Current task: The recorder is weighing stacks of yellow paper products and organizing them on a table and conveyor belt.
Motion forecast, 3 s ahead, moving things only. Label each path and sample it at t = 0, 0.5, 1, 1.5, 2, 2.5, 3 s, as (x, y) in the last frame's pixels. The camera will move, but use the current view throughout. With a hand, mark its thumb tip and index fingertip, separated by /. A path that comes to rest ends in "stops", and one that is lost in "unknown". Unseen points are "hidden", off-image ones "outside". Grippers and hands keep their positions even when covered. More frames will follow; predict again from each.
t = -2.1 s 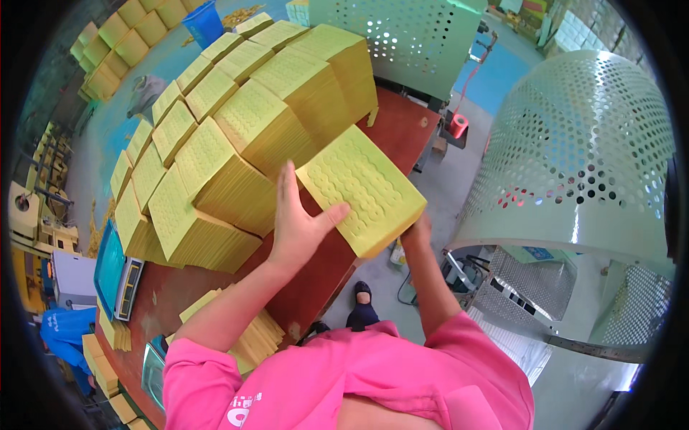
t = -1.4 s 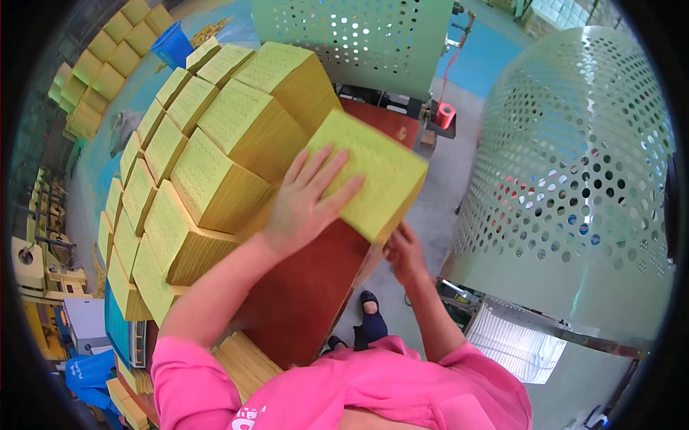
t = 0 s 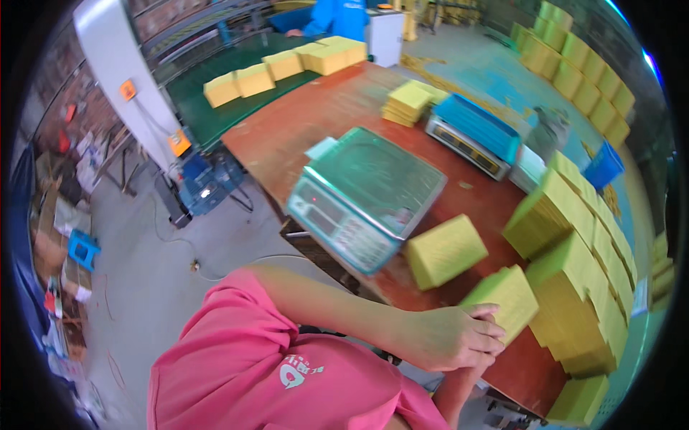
stack of yellow embossed paper: (326, 59) (326, 59) (326, 59) (326, 59) (326, 59) (328, 70) (331, 88)
left hand: (462, 369)/(482, 362) (266, 227)/(283, 202) (252, 126)/(268, 112) (300, 56)/(304, 60) (330, 55)/(329, 60) (331, 72)/(333, 77) (359, 40)/(359, 40)
right hand: (472, 337)/(479, 323) (270, 209)/(274, 194) (260, 136)/(260, 130) (297, 98)/(299, 97) (341, 59)/(354, 61) (342, 76)/(353, 79) (332, 95)/(349, 103)

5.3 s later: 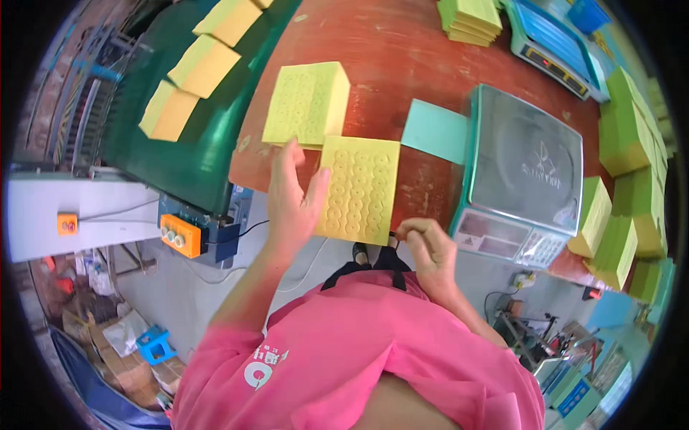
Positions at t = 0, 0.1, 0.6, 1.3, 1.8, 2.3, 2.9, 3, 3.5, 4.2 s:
stack of yellow embossed paper: (356, 190) (354, 188) (370, 228) (566, 143) (552, 159) stops
stack of yellow embossed paper: (307, 103) (307, 103) (307, 103) (307, 103) (307, 103) (323, 116) (350, 173) (348, 183) (334, 209) (637, 163)
left hand: (323, 162)/(298, 130) (331, 177)/(315, 153) (343, 214)/(338, 175) (542, 158)/(548, 152) (320, 101)/(304, 92) (325, 108)/(326, 93) (304, 202)/(300, 188) (304, 222)/(308, 212) (309, 230)/(310, 201) (633, 144)/(605, 117)
right hand: (408, 228)/(402, 219) (401, 243)/(392, 239) (411, 256)/(393, 239) (603, 171)/(602, 148) (571, 184)/(577, 158) (469, 260)/(472, 235) (381, 156)/(384, 142) (380, 177)/(385, 165) (357, 233)/(374, 212) (643, 180)/(620, 155)

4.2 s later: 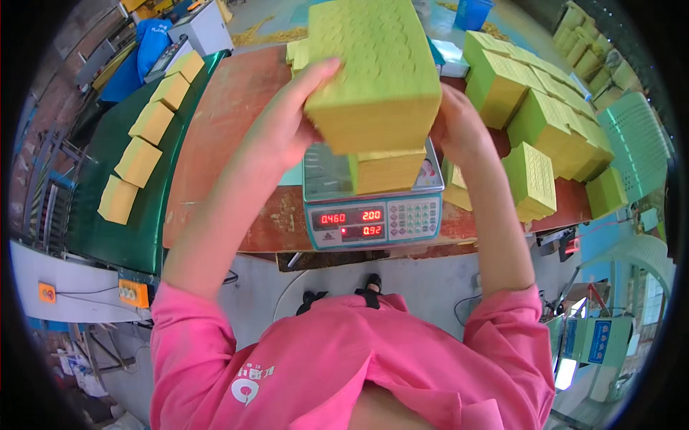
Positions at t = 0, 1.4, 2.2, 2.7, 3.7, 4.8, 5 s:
stack of yellow embossed paper: (385, 170) (384, 167) (373, 141) stops
stack of yellow embossed paper: (372, 73) (377, 103) (375, 77) stops
thin bunch of yellow paper sheets: hidden hidden hidden hidden (384, 54) (447, 153) (538, 169)
left hand: (322, 67)/(341, 71) (337, 107)/(345, 106) (241, 201)/(257, 195) (239, 192)/(253, 189) (384, 76)/(386, 55) (442, 215)/(448, 202) (486, 217)/(491, 194)
right hand: (425, 81)/(404, 86) (416, 113)/(402, 103) (466, 223)/(448, 216) (447, 236)/(430, 230) (468, 226)/(455, 225) (472, 179)/(467, 154) (546, 193)/(550, 174)

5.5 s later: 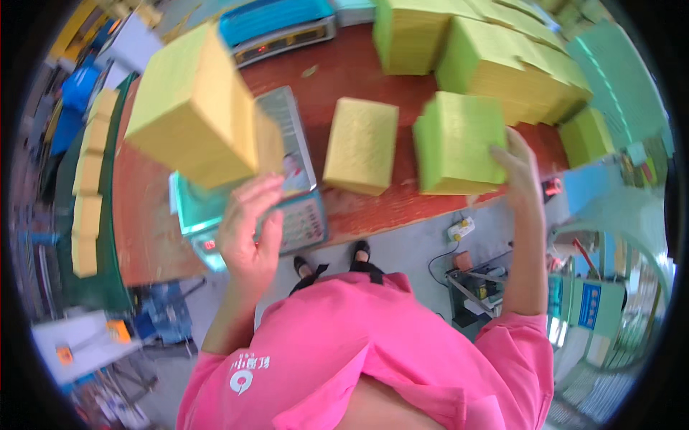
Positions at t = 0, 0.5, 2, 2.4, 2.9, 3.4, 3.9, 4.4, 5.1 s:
stack of yellow embossed paper: (221, 153) (221, 153) (221, 153) (221, 153) (221, 153) (221, 153) (221, 153) (221, 153) (224, 217)
stack of yellow embossed paper: (188, 95) (188, 95) (188, 95) (188, 95) (188, 95) (188, 95) (188, 95) (188, 95) (190, 150)
thin bunch of yellow paper sheets: hidden hidden (159, 77) (148, 85) (306, 124) (487, 134) (465, 141) stops
left hand: (276, 210)/(277, 196) (131, 234)/(137, 220) (164, 109)/(164, 96) (149, 129)/(144, 124) (256, 232)/(239, 204) (305, 200)/(302, 178) (218, 210)/(209, 192) (124, 185)/(129, 166) (155, 133)/(184, 128)
right hand: (495, 151)/(494, 129) (463, 146)/(474, 117) (360, 204)/(353, 192) (329, 195)/(322, 182) (390, 134)/(394, 99) (504, 147)/(504, 126) (519, 148)/(527, 126) (393, 132)/(393, 107) (262, 124)/(259, 113)

